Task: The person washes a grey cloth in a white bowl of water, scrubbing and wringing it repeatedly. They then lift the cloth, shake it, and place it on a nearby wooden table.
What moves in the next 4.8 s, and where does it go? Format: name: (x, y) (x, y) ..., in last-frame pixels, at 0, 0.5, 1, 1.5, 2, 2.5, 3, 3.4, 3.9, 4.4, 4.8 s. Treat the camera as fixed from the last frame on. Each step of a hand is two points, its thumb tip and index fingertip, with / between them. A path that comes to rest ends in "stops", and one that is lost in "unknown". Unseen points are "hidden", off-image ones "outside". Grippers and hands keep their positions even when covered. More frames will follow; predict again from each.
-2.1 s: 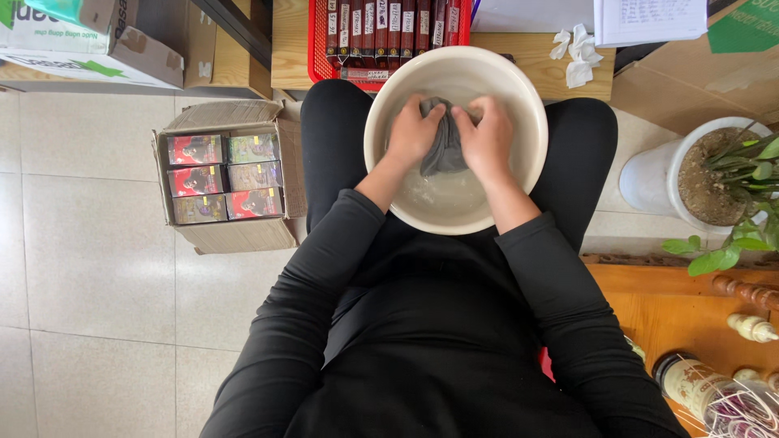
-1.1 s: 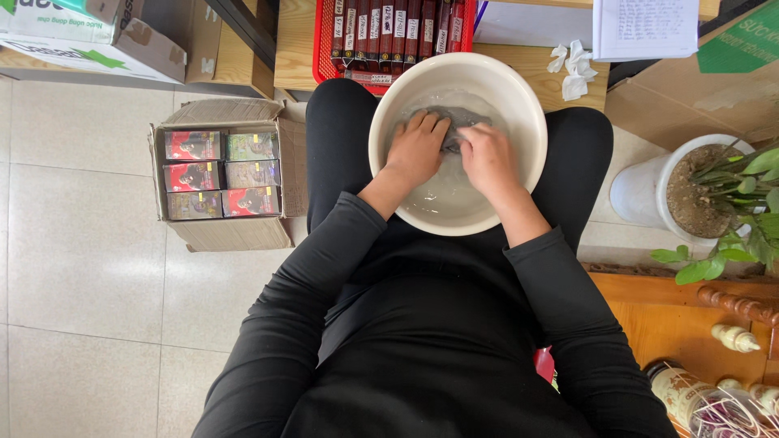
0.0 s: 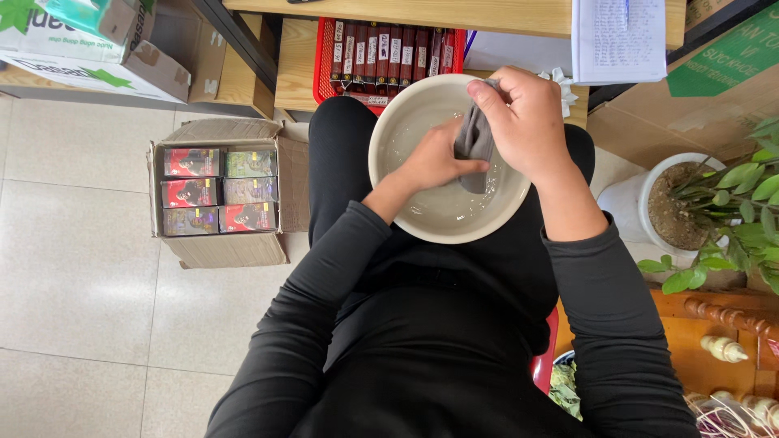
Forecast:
grey cloth: (476, 140) (498, 107) (506, 112) (507, 117) (460, 129) (448, 140) (441, 139) (457, 145) (464, 179) (445, 149) hidden
left hand: (485, 165)/(476, 139) (474, 164)/(465, 161) (457, 194)/(471, 132) (462, 130)/(469, 109) (440, 115)/(479, 98) (431, 141)/(440, 102) (442, 129)/(445, 114) (445, 151)/(444, 123) (456, 143)/(455, 143) (429, 153)/(433, 148) (437, 169)/(436, 163)
right hand: (475, 84)/(495, 110) (537, 14)/(572, 77) (558, 13)/(583, 81) (602, 69)/(599, 106) (458, 163)/(477, 124) (464, 149)/(458, 126) (450, 128)/(456, 111) (438, 159)/(444, 148) (437, 187)/(442, 175) (444, 157)/(451, 153) (449, 148)/(453, 144)

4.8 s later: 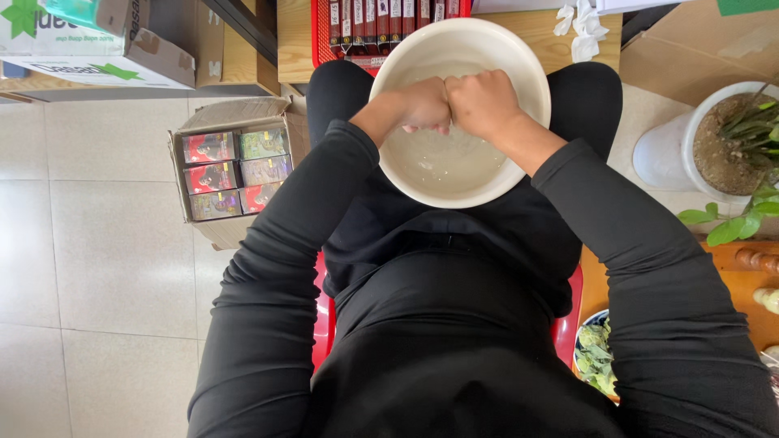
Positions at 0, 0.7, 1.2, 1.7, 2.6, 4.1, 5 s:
left hand: (442, 130)/(441, 123) (449, 126)/(461, 100) (431, 111)/(430, 114) (440, 135)/(444, 130) (461, 117)/(478, 88) (464, 107)/(453, 100) (456, 69)/(445, 84)
right hand: (457, 105)/(461, 101) (450, 150)/(458, 138) (442, 121)/(455, 121) (456, 103)/(460, 109) (460, 141)/(473, 131) (482, 70)/(482, 70) (472, 75)/(471, 73)

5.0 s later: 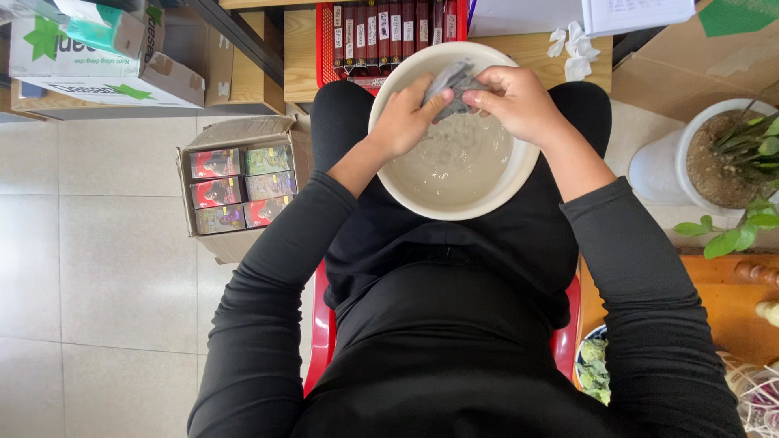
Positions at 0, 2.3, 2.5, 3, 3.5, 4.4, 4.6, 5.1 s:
grey cloth: (453, 90) (490, 46) (468, 107) (428, 81) (482, 133) (451, 108) (442, 101) (318, 109)
left hand: (449, 90)/(440, 104) (445, 101)/(461, 74) (476, 91)/(481, 78) (491, 97)/(492, 90) (481, 128)/(492, 91) (459, 125)/(467, 99) (434, 104)/(447, 71) (274, 73)/(285, 78)
right hand: (465, 96)/(464, 94) outside outside (426, 123)/(431, 57) (442, 131)/(449, 94) (417, 109)/(420, 112) (417, 101)/(415, 103) (549, 47)/(537, 37)

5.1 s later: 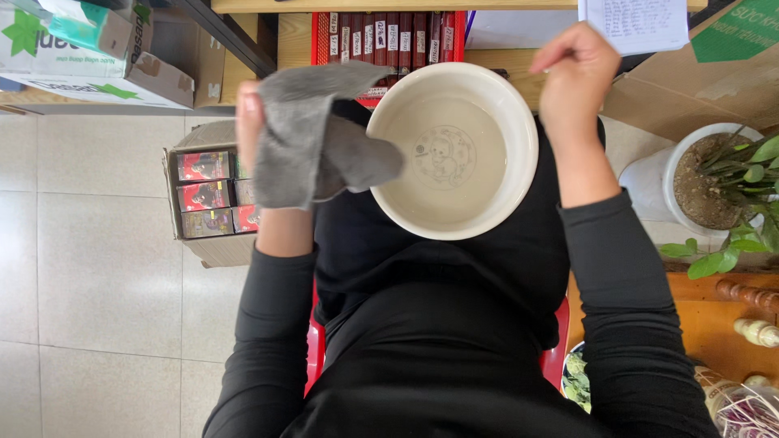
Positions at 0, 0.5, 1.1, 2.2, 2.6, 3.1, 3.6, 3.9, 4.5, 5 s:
grey cloth: (314, 134) (237, 186) (211, 194) (419, 34) (435, 56) (436, 67) (432, 74) (436, 76) (458, 88) (472, 152)
white plastic bowl: (452, 151) (452, 151) (453, 131) (665, 86) (641, 164) (571, 189) (578, 183) (581, 176) (602, 154) (602, 154)
left hand: (269, 97)/(280, 101) (168, 166)/(191, 145) (138, 177)/(182, 151) outside/(394, 9) (421, 19)/(420, 28) (417, 29)/(417, 43) (407, 44)/(407, 57) (411, 47)/(413, 61) (456, 61)/(454, 57) (496, 128)/(480, 119)
right hand: (549, 75)/(537, 66) (498, 69)/(506, 80) (508, 100)/(541, 89) (735, 117)/(744, 109) (658, 221)/(675, 230) (569, 235)/(580, 237) (566, 218)/(572, 221) (579, 208)/(574, 213) (591, 146)/(588, 145) outside

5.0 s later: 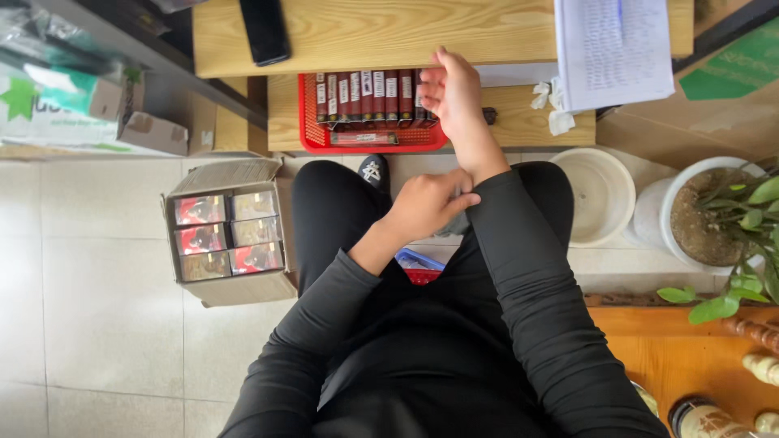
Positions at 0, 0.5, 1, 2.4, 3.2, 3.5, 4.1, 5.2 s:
grey cloth: (455, 223) (436, 201) (424, 187) (432, 83) (437, 65) (431, 16) (432, 39) (440, 46)
left hand: (479, 200)/(462, 190) (443, 189)/(435, 186) (431, 151)/(430, 155) (396, 76)/(401, 66) (353, 44)/(349, 45) outside (363, 71)/(367, 62) (381, 23)/outside
right hand: (441, 52)/(432, 60) (456, 142)/(450, 148) (368, 235)/(376, 236) (460, 82)/(462, 49) (526, 45)/(522, 40) outside (504, 51)/(503, 58) (515, 47)/(507, 30)

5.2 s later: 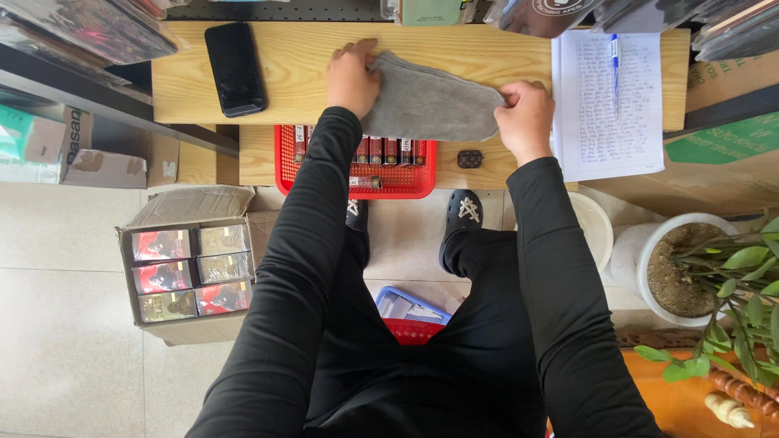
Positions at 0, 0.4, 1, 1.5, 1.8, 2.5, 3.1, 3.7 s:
grey cloth: (430, 101) (427, 99) (427, 107) (419, 103) (424, 108) (426, 100) (423, 78) (423, 98)
left hand: (367, 74)/(374, 37) (359, 90)/(352, 35) (347, 93)/(332, 85) (337, 78)/(321, 78) (345, 87)/(330, 89) (348, 80)/(339, 78) (347, 45)/(338, 46) (353, 60)/(345, 57)
right hand: (507, 108)/(500, 89) (508, 93)/(514, 86) (521, 97)/(537, 79) (516, 100)/(527, 91) (517, 100)/(527, 94) (504, 85)/(509, 74) (510, 62)/(509, 49) (500, 64)/(507, 48)

